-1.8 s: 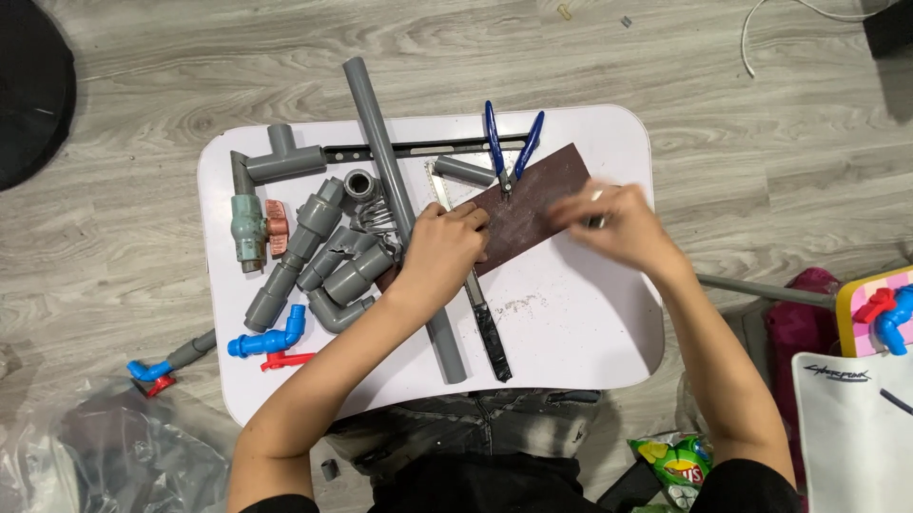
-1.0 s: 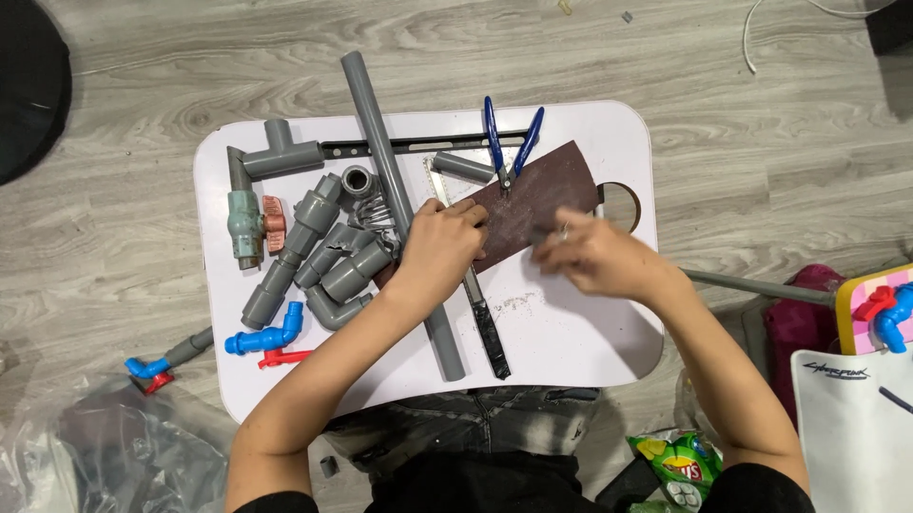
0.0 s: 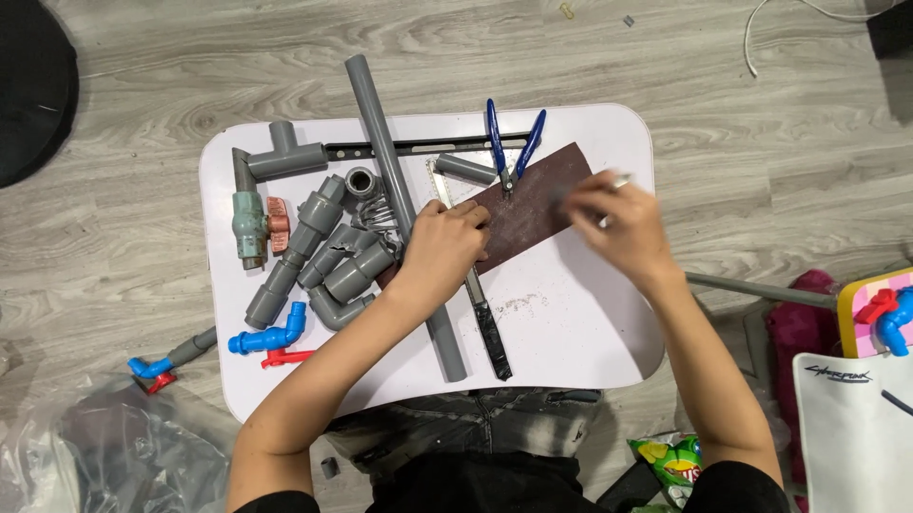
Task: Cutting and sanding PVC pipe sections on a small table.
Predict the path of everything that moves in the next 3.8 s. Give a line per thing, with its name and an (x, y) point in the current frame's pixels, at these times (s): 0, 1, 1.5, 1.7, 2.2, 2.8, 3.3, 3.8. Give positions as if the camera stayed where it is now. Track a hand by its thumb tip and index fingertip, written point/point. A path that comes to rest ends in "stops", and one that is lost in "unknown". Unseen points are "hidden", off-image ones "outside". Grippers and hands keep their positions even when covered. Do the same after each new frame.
short gray PVC pipe with angled end: (573, 208) (526, 225) (514, 231) (514, 227) (506, 248) stops
left hand: (481, 255)/(479, 240) (510, 228)/(522, 189) (512, 233)/(515, 203) (511, 229)/(507, 197) (480, 242)/(487, 237) (479, 234)/(488, 237) (472, 242)/(485, 243) (468, 248)/(481, 247)
right hand: (566, 209)/(564, 204) (528, 234)/(534, 220) (518, 251)/(528, 233) (516, 246)/(529, 230) (506, 263)/(509, 244) (509, 260)/(514, 243) stops

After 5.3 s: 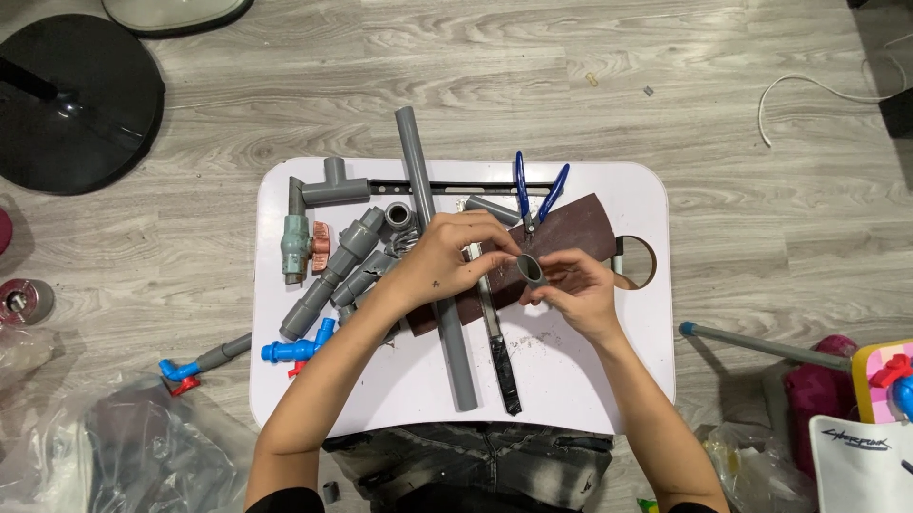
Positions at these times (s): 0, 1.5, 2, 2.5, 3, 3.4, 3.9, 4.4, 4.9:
short gray PVC pipe with angled end: (534, 271) (537, 271) (551, 270) (588, 246) (581, 255) (579, 253) (577, 255) (574, 254) (586, 251)
left hand: (516, 255)/(520, 257) (523, 255)/(522, 251) (503, 246)/(506, 240) unknown
right hand: (531, 293)/(540, 266) (533, 286)/(542, 263) (539, 277)/(551, 255) (583, 246)/(595, 229) (570, 251)/(583, 233) (570, 254)/(578, 235) (565, 253)/(574, 236) (563, 252)/(571, 237) (572, 249)/(582, 235)

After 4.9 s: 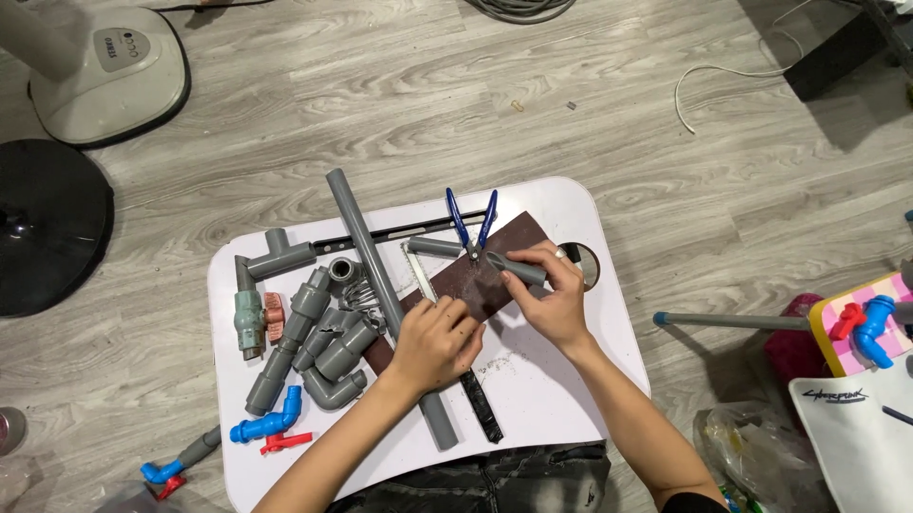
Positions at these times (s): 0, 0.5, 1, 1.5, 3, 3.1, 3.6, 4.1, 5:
short gray PVC pipe with angled end: (516, 268) (513, 270) (505, 274) (495, 275) (535, 268) (532, 274) (524, 285) (489, 306) (474, 286)
left hand: (479, 326)/(468, 334) (472, 319)/(462, 332) (468, 322)/(461, 328) (467, 321)/(458, 325) (467, 317)/(461, 311) (467, 317)/(461, 311) (468, 316)/(462, 312) (465, 308)/(460, 306) (441, 302)/(443, 304)
right hand: (503, 269)/(509, 254) (500, 271)/(505, 256) (493, 273)/(497, 259) (492, 280)/(484, 270) (499, 268)/(515, 266) (499, 273)/(520, 270) (496, 292)/(520, 277) (471, 313)/(478, 302) (472, 284)/(471, 278)

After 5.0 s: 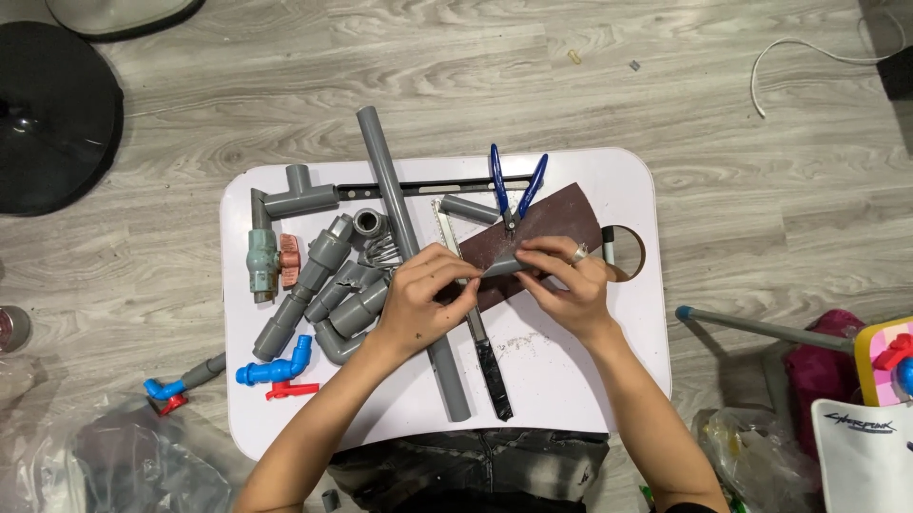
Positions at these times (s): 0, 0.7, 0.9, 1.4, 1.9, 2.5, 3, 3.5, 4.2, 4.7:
short gray PVC pipe with angled end: (516, 265) (508, 271) (504, 270) (507, 268) (512, 266) (511, 273) (510, 274) (507, 283) (509, 279) (513, 278)
left hand: (478, 277)/(480, 280) (463, 272)/(464, 282) (460, 269)/(462, 279) (466, 271)/(465, 278) (462, 268)/(464, 273) (475, 263)/(480, 255) (474, 267)/(469, 266) (476, 283)/(470, 285) (477, 275)/(469, 277) (480, 274)/(475, 274)
right hand: (514, 261)/(515, 255) (509, 264)/(508, 263) (508, 266)/(507, 268) (512, 263)/(508, 264) (510, 269)/(516, 259) (506, 275)/(511, 266) (506, 277)/(512, 264) (505, 284)/(504, 274) (505, 282)/(508, 271) (510, 281)/(512, 271)

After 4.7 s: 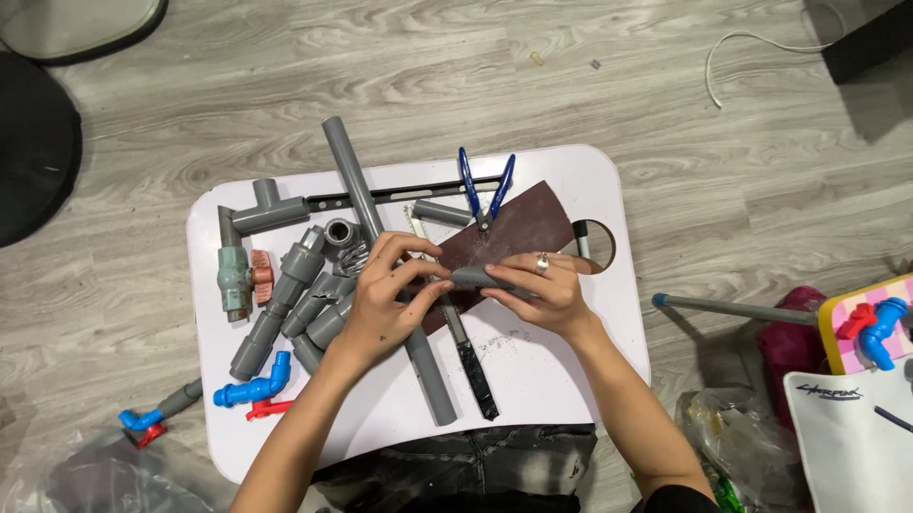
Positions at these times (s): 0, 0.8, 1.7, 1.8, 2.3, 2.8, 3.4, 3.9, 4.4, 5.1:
short gray PVC pipe with angled end: (485, 278) (481, 274) (479, 276) (480, 275) (478, 274) (477, 274) (482, 286) (455, 283) (425, 322) (425, 322)
left hand: (452, 276)/(447, 276) (443, 276)/(441, 278) (438, 281)/(436, 283) (438, 281)/(436, 283) (438, 277)/(436, 282) (435, 272)/(432, 277) (454, 278)/(455, 270) (424, 271)/(423, 273) (374, 319)/(388, 307) (360, 363)/(374, 358)
right hand: (482, 281)/(484, 271) (489, 275)/(485, 269) (488, 275)/(483, 275) (488, 275)/(483, 275) (488, 274)/(483, 273) (480, 280)/(482, 272) (476, 294)/(477, 274) (456, 302)/(449, 300) (434, 316)/(426, 312) (467, 326)/(472, 324)

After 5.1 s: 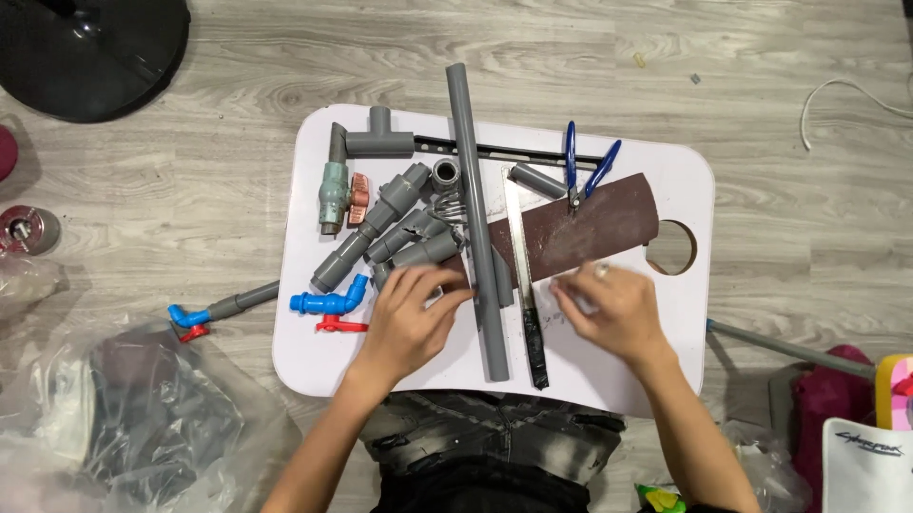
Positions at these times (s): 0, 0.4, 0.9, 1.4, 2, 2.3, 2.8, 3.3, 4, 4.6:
short narrow gray PVC pipe: (538, 181) (537, 184) (541, 191) (537, 247) (538, 245) (538, 246) (538, 246) (541, 251) stops
hacksaw blade with black taped handle: (525, 288) (523, 291) (564, 316) (580, 297) (582, 296) (583, 298) (578, 294) (573, 288) stops
left hand: (455, 296)/(468, 294) (525, 188)/(542, 177) (551, 203)/(545, 179) (548, 252)/(544, 240) (547, 246)/(546, 233) (546, 246)/(545, 233) (544, 246)/(546, 234) (548, 247)/(549, 237) (554, 252)/(554, 238) (557, 253)/(556, 242)
right hand: (556, 287)/(562, 286) (530, 355)/(545, 349) (586, 364)/(585, 339) (609, 327)/(611, 317) (609, 325)/(605, 324) (607, 334)/(604, 337) (603, 330)/(601, 332) (599, 326)/(596, 325) (599, 328)/(597, 323) (596, 316)/(593, 317)

